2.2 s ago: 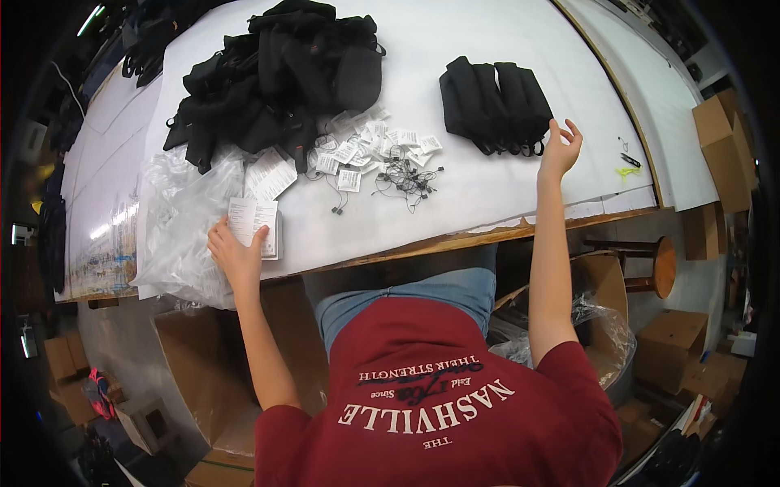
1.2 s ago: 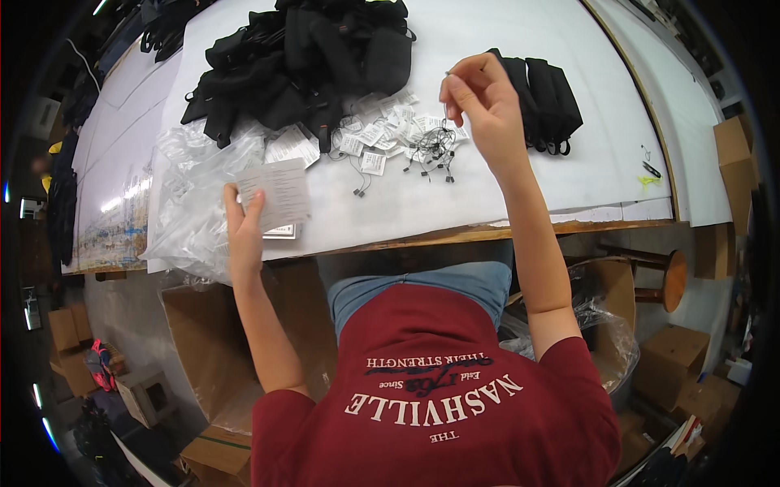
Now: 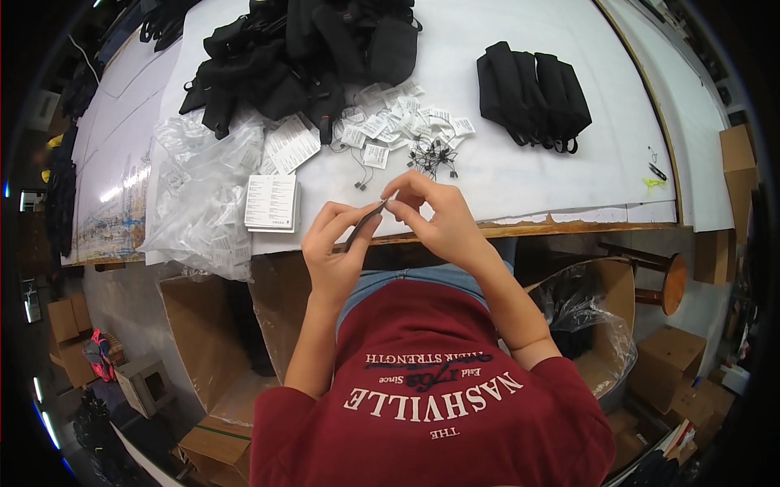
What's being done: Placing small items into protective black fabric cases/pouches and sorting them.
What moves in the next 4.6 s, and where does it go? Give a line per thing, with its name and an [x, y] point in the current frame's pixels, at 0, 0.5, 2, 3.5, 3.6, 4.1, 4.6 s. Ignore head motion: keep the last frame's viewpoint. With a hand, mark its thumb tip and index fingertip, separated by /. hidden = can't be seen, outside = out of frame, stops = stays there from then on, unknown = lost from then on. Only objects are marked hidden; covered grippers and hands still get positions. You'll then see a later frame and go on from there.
black zippered fabric pouch: [325, 111] [325, 111] [360, 143] [352, 146] [352, 146] [356, 148] [351, 155]
black and white hang tag card: [364, 224] [379, 254] [382, 181] [401, 211] [404, 211] [404, 196] [411, 216]
black tag string fastener: [386, 202] [400, 200] [384, 174] [381, 182] [381, 183] [385, 186] hidden
left hand: [373, 218]/[375, 202] [379, 225]/[381, 227] [371, 179]/[369, 175] [371, 188]/[369, 192] [374, 190]/[373, 193] [380, 194]/[374, 195] [421, 244]/[410, 239]
right hand: [393, 206]/[392, 189] [395, 227]/[397, 222] [401, 186]/[405, 181] [389, 178]/[384, 180] [389, 178]/[384, 181] [390, 186]/[386, 184] [365, 191]/[366, 153]

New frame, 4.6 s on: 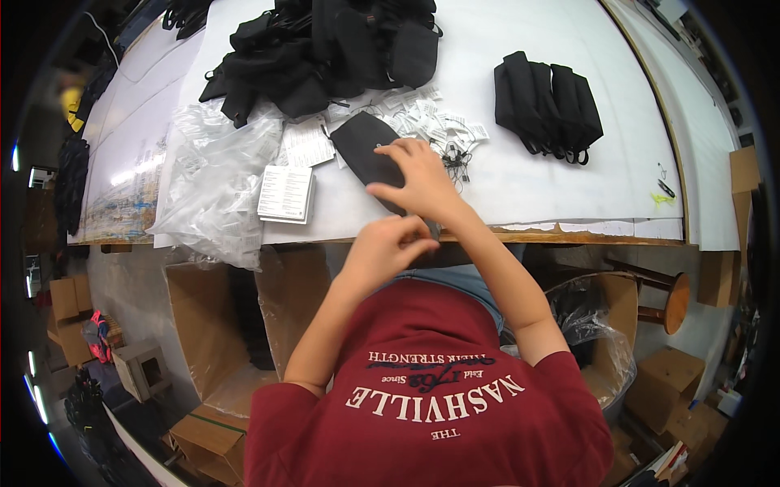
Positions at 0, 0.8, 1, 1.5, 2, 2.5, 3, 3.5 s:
black zippered fabric pouch: [368, 152] [399, 202] [400, 206] [395, 182] [408, 207] [414, 207] stops
black and white hang tag card: [423, 215] [432, 248] [439, 249] [434, 213] [530, 226] [518, 149] [505, 139] [502, 131]
black tag string fastener: hidden hidden hidden hidden [499, 210] [492, 194] [483, 181] [484, 180]
left hand: [431, 243]/[421, 238] [378, 210]/[386, 195] [379, 218]/[386, 201] [384, 199]/[377, 190] [402, 223]/[396, 210] [407, 226]/[404, 215] [411, 233]/[408, 222] [410, 232]/[408, 221]
right hand: [379, 189]/[382, 151] [416, 187]/[405, 180] [415, 193]/[404, 188] [428, 212]/[439, 171] [519, 235]/[519, 205] [530, 150]/[516, 150] [512, 135]/[506, 146] [511, 131]/[501, 146]

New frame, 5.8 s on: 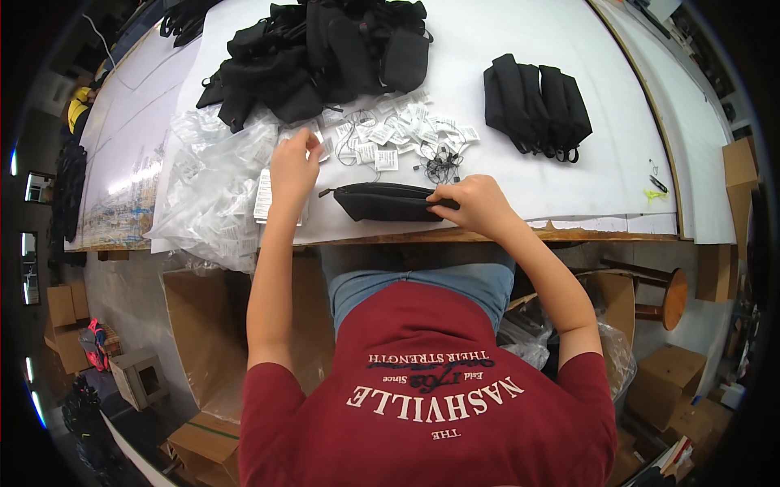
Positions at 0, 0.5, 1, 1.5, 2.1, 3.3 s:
black zippered fabric pouch: [388, 202] [392, 197] [389, 207] [353, 177] [419, 214] [360, 174]
left hand: [327, 152]/[319, 148] [373, 197]/[353, 176] [397, 222]/[386, 206] [381, 199]/[368, 179] [429, 238]/[426, 217] [365, 175]/[368, 165]
right hand: [435, 208]/[440, 202] [436, 210]/[438, 204] [424, 221]/[422, 212] [415, 210]/[419, 205] [464, 160]/[468, 151] [435, 215]/[440, 202]

